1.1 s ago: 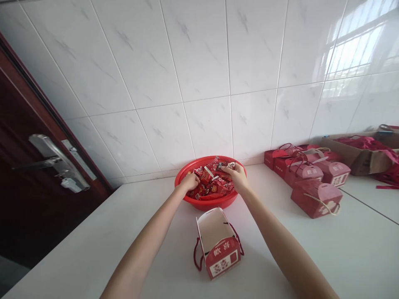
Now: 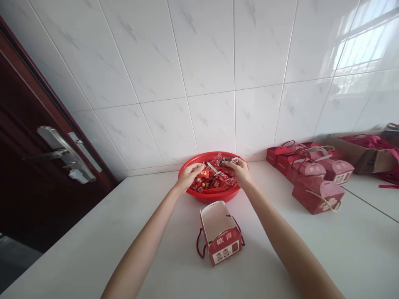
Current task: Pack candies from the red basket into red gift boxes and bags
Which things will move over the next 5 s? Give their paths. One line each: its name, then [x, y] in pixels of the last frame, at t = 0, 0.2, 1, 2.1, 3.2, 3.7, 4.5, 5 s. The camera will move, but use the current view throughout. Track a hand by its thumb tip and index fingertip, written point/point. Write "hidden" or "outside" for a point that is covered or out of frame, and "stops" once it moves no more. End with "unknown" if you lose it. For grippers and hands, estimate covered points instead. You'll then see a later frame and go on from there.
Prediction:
red gift box with white label and cord handles: [221, 235] [221, 235] [221, 235] [221, 235] [221, 235] [210, 233] [201, 235] [209, 235]
bunch of dark red wrapped candies: [228, 162] [231, 163] [238, 169] [216, 188] hidden hidden hidden hidden
small orange-red wrapped candy: [204, 173] [205, 190] hidden hidden hidden hidden hidden hidden
left hand: [205, 165]/[206, 168] [208, 183]/[205, 187] [217, 208]/[216, 209] [210, 200]/[216, 200] [212, 201]/[219, 193] [207, 205]/[210, 204] [202, 214]/[212, 205] [205, 216]/[217, 212]
right hand: [223, 161]/[227, 161] [224, 162]/[226, 161] [232, 175]/[233, 170] [214, 197]/[214, 193] [216, 195]/[216, 197] [214, 216]/[210, 219] [212, 256]/[213, 251] [227, 222]/[221, 216]

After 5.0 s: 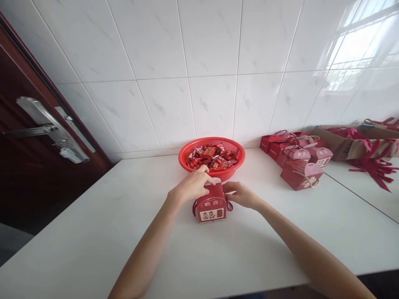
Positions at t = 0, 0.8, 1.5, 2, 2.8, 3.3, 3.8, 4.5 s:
red gift box with white label and cord handles: [211, 204] [218, 204] [219, 204] [219, 202] [220, 199] [222, 195] [225, 194] [227, 195]
left hand: [205, 190]/[216, 188] [212, 197]/[218, 184] [214, 202]/[221, 189] [205, 196]/[214, 179] [216, 170]/[219, 162] [223, 176]/[223, 154] [219, 184]/[217, 187] [221, 184]/[221, 186]
right hand: [224, 196]/[219, 192] [234, 178]/[235, 178] [227, 192]/[223, 185] [223, 197]/[220, 191] [217, 178]/[214, 176] [222, 176]/[216, 170] [226, 173]/[220, 170] [229, 176]/[224, 174]

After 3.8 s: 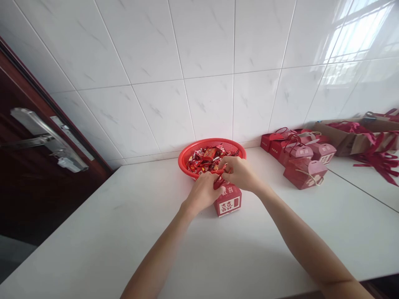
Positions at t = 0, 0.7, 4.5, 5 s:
red gift box with white label and cord handles: [228, 199] [229, 199] [341, 167] [341, 167]
right hand: [228, 176]/[221, 172] [230, 179]/[226, 176] [258, 204]/[256, 209] [257, 204]/[256, 208]

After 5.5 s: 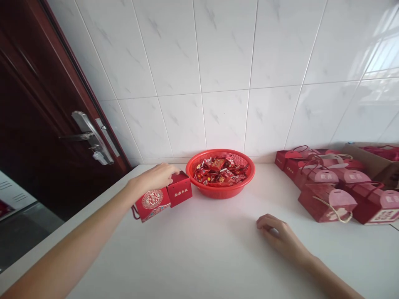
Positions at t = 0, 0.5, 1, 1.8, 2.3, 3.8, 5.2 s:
red gift box with rounded flaps and gold emblem: [179, 189] [180, 194] [181, 206] [209, 219] [215, 220] [220, 223] [219, 219]
left hand: [172, 179]/[180, 180] [170, 181]/[171, 178] [168, 188]/[177, 187] [205, 201]/[214, 191] [191, 212]/[210, 192] [202, 218]/[210, 194] [220, 169]/[212, 177]
right hand: [261, 227]/[260, 232] [261, 228]/[259, 232] [248, 220]/[245, 221] [216, 228]/[205, 230] [228, 222]/[229, 204] [234, 201]/[236, 210] [235, 170]/[236, 174]

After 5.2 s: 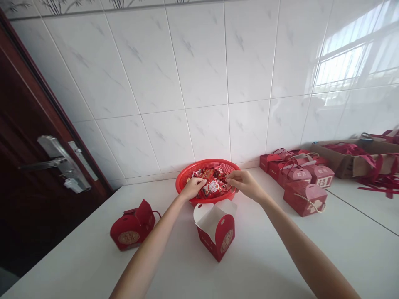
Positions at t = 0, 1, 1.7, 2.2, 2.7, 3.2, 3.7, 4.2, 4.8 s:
bunch of red and white candy packets: [215, 186] [208, 185] [209, 179] [218, 172] [219, 171] [214, 179] [217, 174] [220, 171] [215, 174]
left hand: [210, 180]/[204, 189] [203, 173]/[205, 175] [203, 175]/[205, 177] [202, 194]/[209, 190] [208, 175]/[206, 175] [207, 171]/[206, 170] [212, 182]/[214, 178] [209, 174]/[209, 175] [207, 175]/[206, 170]
right hand: [225, 180]/[226, 183] [211, 179]/[214, 179] [213, 177]/[214, 174] [221, 171]/[224, 170] [222, 169]/[224, 168] [218, 175]/[213, 173] [217, 170]/[219, 172] [221, 168]/[222, 169] [216, 171]/[219, 173]

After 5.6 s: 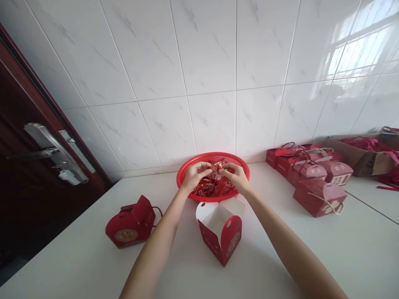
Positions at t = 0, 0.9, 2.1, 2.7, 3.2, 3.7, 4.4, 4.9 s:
red gift box with rounded flaps and gold emblem: [219, 233] [219, 233] [219, 233] [219, 233] [219, 233] [227, 238] [224, 235] [224, 235]
bunch of red and white candy packets: [217, 171] [224, 167] [229, 172] [222, 196] [223, 190] [227, 218] [217, 229] [217, 231]
left hand: [213, 171]/[211, 167] [201, 187]/[205, 184] [214, 206]/[217, 200] [213, 198]/[213, 204] [207, 214]/[205, 219] [208, 245]/[211, 223] [202, 235]/[210, 210] [204, 236]/[211, 210]
right hand: [217, 169]/[220, 170] [223, 162]/[226, 167] [230, 169]/[232, 169] [217, 202]/[222, 195] [225, 187]/[215, 183] [223, 206]/[213, 202] [224, 216]/[216, 224] [214, 230]/[210, 232]

